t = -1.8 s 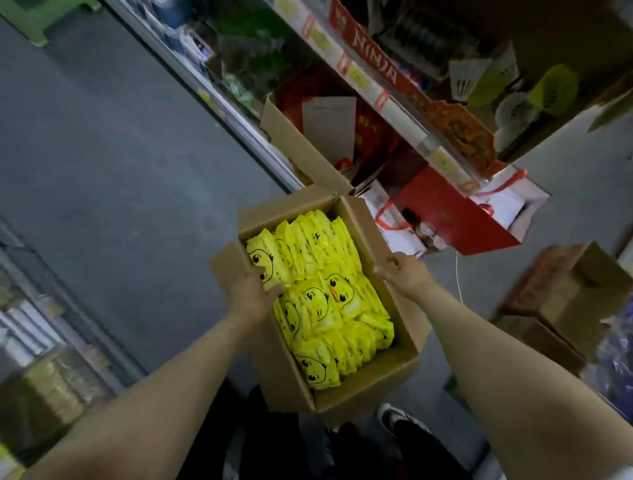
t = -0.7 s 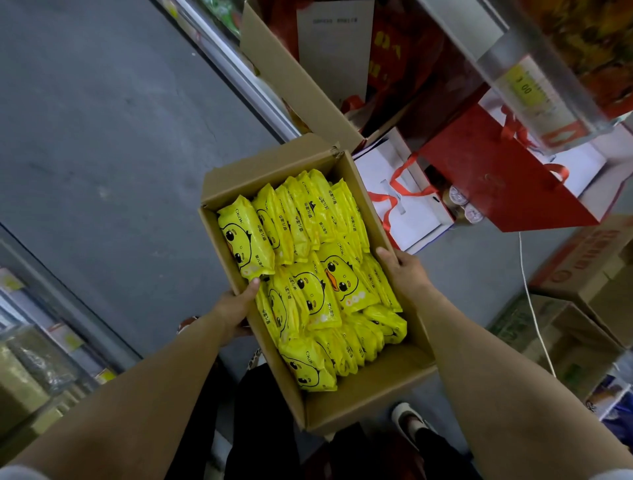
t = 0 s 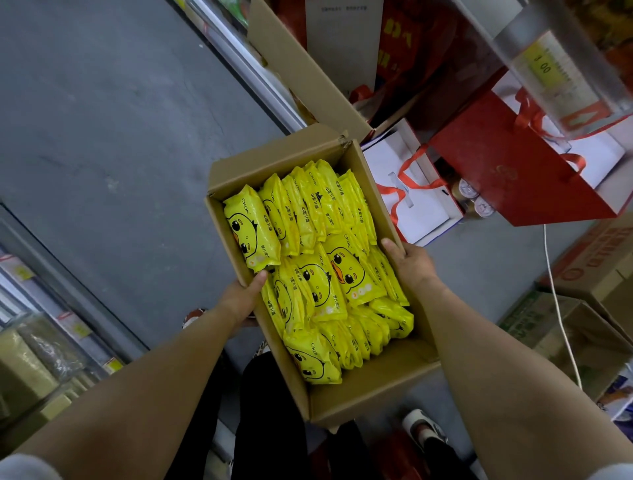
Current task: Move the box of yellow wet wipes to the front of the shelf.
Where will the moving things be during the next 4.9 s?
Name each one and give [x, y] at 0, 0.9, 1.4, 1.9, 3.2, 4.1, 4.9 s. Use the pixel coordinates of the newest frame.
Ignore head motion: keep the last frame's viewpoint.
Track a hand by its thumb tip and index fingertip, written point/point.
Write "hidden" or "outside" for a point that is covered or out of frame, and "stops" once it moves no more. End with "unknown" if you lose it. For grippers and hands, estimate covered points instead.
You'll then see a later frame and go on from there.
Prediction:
cardboard box of yellow wipes: [320, 276] [325, 281] [307, 265] [188, 162] outside outside outside
left hand: [266, 270]/[265, 284] [257, 278]/[258, 285] [218, 258]/[219, 267] [10, 105]/[28, 124] outside outside outside
right hand: [383, 237]/[388, 246] [386, 241]/[406, 264] [362, 204]/[385, 229] [196, 40]/[217, 63] outside outside outside

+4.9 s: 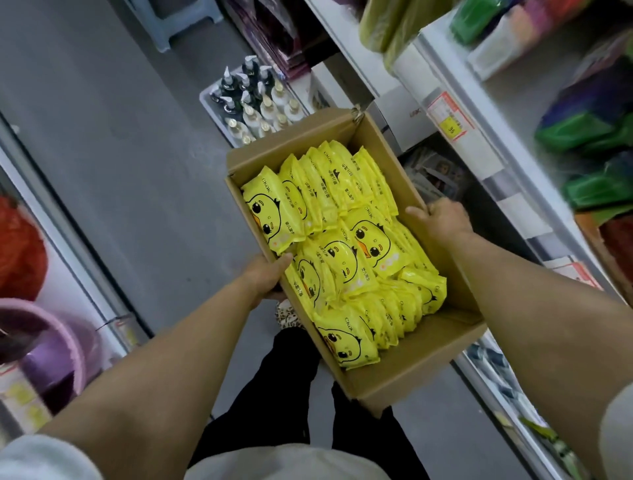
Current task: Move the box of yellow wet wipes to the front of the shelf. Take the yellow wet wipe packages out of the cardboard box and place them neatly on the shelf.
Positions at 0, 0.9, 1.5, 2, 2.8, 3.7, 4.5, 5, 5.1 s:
yellow duck wet wipe pack: hidden hidden hidden [291, 209] [305, 234] [513, 212] hidden hidden outside
yellow duck wet wipe pack: hidden [341, 255] [341, 255] [341, 255] [358, 289] [588, 251] hidden outside outside
left hand: [291, 255]/[289, 269] [293, 242]/[267, 227] [282, 196]/[285, 181] [287, 222]/[302, 200] [330, 237]/[337, 196] [552, 235]/[537, 195] unknown
right hand: [407, 209]/[424, 225] [370, 269]/[377, 273] [308, 258]/[330, 258] [309, 275]/[334, 268] [369, 286]/[400, 282] [604, 324]/outside unknown

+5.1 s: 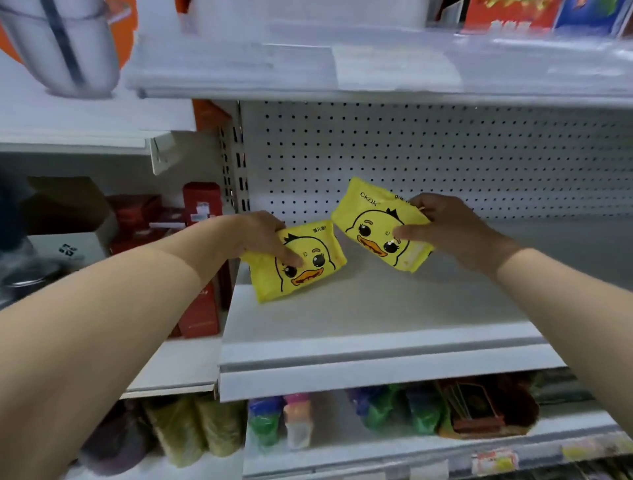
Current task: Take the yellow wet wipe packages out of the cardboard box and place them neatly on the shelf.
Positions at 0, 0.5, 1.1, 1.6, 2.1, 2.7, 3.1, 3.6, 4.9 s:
yellow duck wet wipe pack: [297, 260] [298, 234] [292, 218] [291, 212] [292, 205] [292, 205] [292, 205] [292, 205] hidden
yellow duck wet wipe pack: [383, 227] [372, 220] [352, 228] [345, 228] [340, 239] [340, 246] [333, 248] [295, 229] [290, 218]
left hand: [303, 267]/[291, 251] [300, 242]/[295, 220] [293, 227]/[287, 198] [287, 219]/[282, 188] [329, 217]/[324, 212] [329, 225]/[320, 226] [319, 223]/[304, 230] [288, 232]/[278, 204] [320, 281]/[296, 232]
right hand: [395, 236]/[399, 219] [385, 225]/[386, 208] [363, 230]/[365, 210] [356, 229]/[356, 209] [348, 235]/[355, 213] [363, 231]/[364, 230] [353, 225]/[355, 227] [306, 226]/[311, 195] [372, 274]/[378, 230]

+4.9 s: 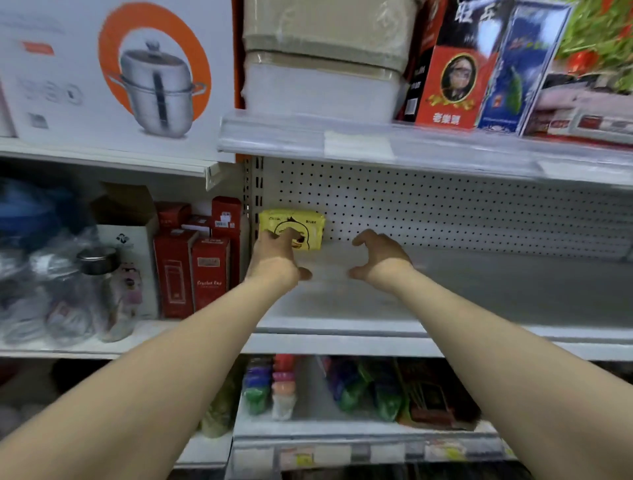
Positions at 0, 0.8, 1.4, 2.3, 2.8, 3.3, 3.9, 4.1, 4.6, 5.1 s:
yellow duck wet wipe pack: hidden outside outside outside outside [338, 479] [308, 324] [293, 290] [288, 251] [294, 236]
yellow duck wet wipe pack: hidden outside outside outside outside [431, 458] [405, 310] [384, 282] [369, 250] [358, 256]
left hand: [310, 276]/[296, 239] outside/[306, 461] outside outside outside outside/[333, 469] [314, 329]/[305, 311] [298, 297]/[281, 273] [293, 251]/[280, 229] [295, 239]/[289, 217]
right hand: [349, 275]/[357, 244] outside/[380, 454] outside outside outside outside/[436, 449] [406, 330]/[415, 304] [386, 298]/[397, 277] [376, 254]/[380, 245] [364, 260]/[366, 245]

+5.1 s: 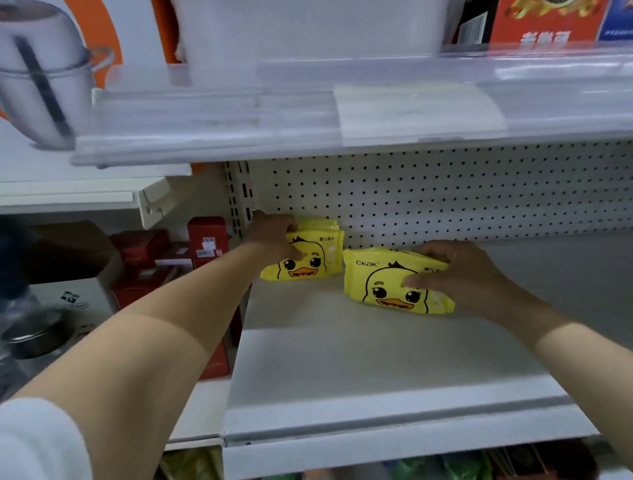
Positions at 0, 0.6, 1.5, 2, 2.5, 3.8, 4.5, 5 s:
yellow duck wet wipe pack: [303, 255] [280, 233] hidden hidden hidden hidden hidden hidden
yellow duck wet wipe pack: [398, 281] [345, 272] [308, 255] stops
left hand: [304, 259]/[292, 230] [337, 281]/[336, 240] [325, 282]/[314, 227] [400, 477]/[391, 387] outside outside outside outside
right hand: [406, 285]/[407, 262] [353, 273]/[351, 242] [395, 304]/[389, 259] [505, 456]/[465, 371] outside outside outside outside

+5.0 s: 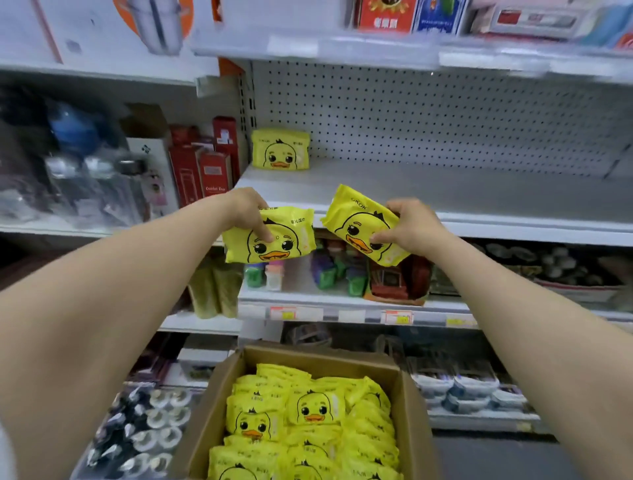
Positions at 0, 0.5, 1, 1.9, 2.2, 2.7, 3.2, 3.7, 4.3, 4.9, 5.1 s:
yellow duck wet wipe pack: [270, 236] [269, 185] [272, 163] [276, 152] [271, 137] [271, 137] hidden hidden hidden hidden hidden
yellow duck wet wipe pack: [366, 227] [348, 182] [326, 166] [302, 171] [286, 168] [282, 162] [280, 160] [280, 160] hidden hidden hidden
left hand: [271, 244]/[265, 230] [277, 186]/[267, 157] [274, 169]/[272, 147] [285, 149]/[277, 132] [284, 172]/[289, 151] [275, 163]/[274, 141] [301, 181]/[293, 153] [298, 284]/[296, 253] [269, 393]/[268, 361] [259, 412]/[261, 387] [255, 424]/[259, 392]
right hand: [369, 243]/[380, 229] [352, 198]/[360, 185] [334, 181]/[337, 166] [308, 180]/[310, 167] [291, 175]/[293, 160] [311, 169]/[311, 150] [343, 195]/[346, 174] [344, 288]/[343, 259] [325, 387]/[326, 361] [310, 401]/[319, 382] [307, 407]/[319, 391]

